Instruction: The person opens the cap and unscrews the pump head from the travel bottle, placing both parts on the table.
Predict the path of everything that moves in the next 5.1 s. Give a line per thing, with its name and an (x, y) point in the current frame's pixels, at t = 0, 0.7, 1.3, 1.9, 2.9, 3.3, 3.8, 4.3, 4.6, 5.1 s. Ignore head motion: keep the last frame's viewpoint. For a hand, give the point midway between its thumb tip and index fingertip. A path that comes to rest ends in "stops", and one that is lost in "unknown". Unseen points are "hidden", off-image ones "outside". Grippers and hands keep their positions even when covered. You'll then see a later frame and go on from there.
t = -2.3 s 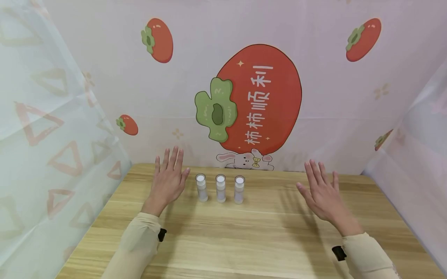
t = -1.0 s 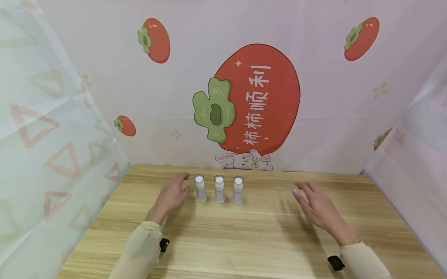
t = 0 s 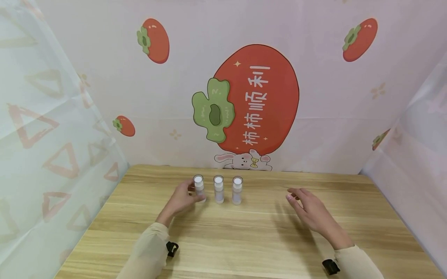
clear travel bottle body: (200, 195) (200, 195) (197, 182) (195, 174) (219, 181) (229, 185) (239, 193) (244, 199) stops
clear plastic cap: (198, 181) (198, 181) (202, 171) (208, 164) (238, 175) (248, 183) (257, 193) (262, 200) stops
white pump head: (199, 184) (199, 184) (201, 174) (206, 166) (234, 177) (244, 184) (254, 193) (259, 200) stops
left hand: (200, 191) (200, 193) (199, 183) (201, 176) (224, 182) (234, 188) (242, 195) (245, 201) (246, 203) (248, 206)
right hand: (286, 195) (283, 195) (281, 197) (278, 196) (266, 198) (261, 198) (254, 198) (251, 202) stops

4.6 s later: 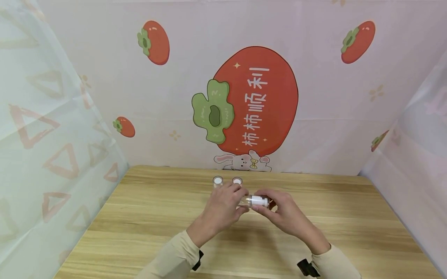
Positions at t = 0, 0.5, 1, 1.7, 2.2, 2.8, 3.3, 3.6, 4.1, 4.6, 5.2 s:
clear plastic cap: (262, 201) (263, 202) (263, 202) (263, 203) (263, 203) (263, 200) (264, 202) (268, 201) (277, 200) (291, 199) (304, 201)
left hand: (245, 204) (247, 206) (249, 206) (248, 207) (248, 207) (248, 207) (244, 207) (241, 206) (238, 206) (241, 208) (244, 213)
right hand: (249, 205) (251, 205) (251, 205) (252, 206) (251, 206) (252, 203) (253, 205) (256, 204) (268, 202) (281, 199) (294, 199)

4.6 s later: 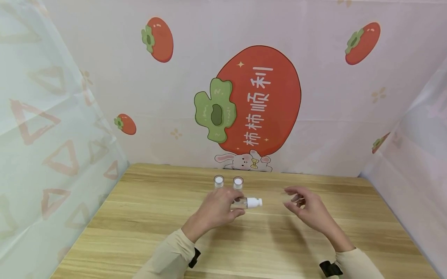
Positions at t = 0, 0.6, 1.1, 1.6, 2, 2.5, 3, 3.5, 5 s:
clear travel bottle body: (240, 203) (244, 208) (247, 213) (248, 216) (249, 216) (248, 217) (248, 218) (248, 216) (242, 202)
clear plastic cap: (293, 199) (305, 202) (312, 202) (316, 201) (318, 201) (321, 200) (324, 200) stops
white pump head: (254, 202) (258, 208) (262, 213) (263, 216) (263, 217) (263, 216) (263, 217) (263, 216) (257, 201)
left hand: (242, 208) (245, 213) (248, 217) (250, 220) (249, 221) (248, 220) (248, 221) (248, 220) (245, 207)
right hand: (282, 199) (295, 199) (305, 201) (311, 203) (312, 204) (316, 204) (318, 200) (317, 194) (277, 205)

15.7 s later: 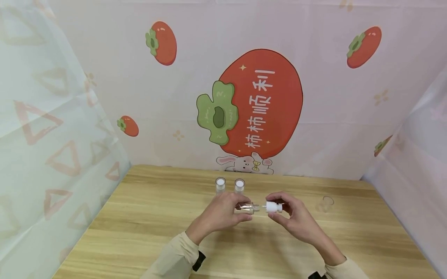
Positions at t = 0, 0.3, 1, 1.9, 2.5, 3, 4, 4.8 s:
clear travel bottle body: (247, 208) (246, 207) (242, 206) (235, 203) (228, 200) (221, 198) (201, 185) (182, 183)
white pump head: (273, 207) (278, 205) (285, 202) (296, 199) (301, 199) stops
left hand: (249, 214) (249, 212) (245, 211) (238, 207) (231, 204) (226, 202) (205, 185) (184, 183)
right hand: (265, 208) (268, 206) (278, 202) (290, 201) (295, 201) (297, 202) (295, 197) (291, 204)

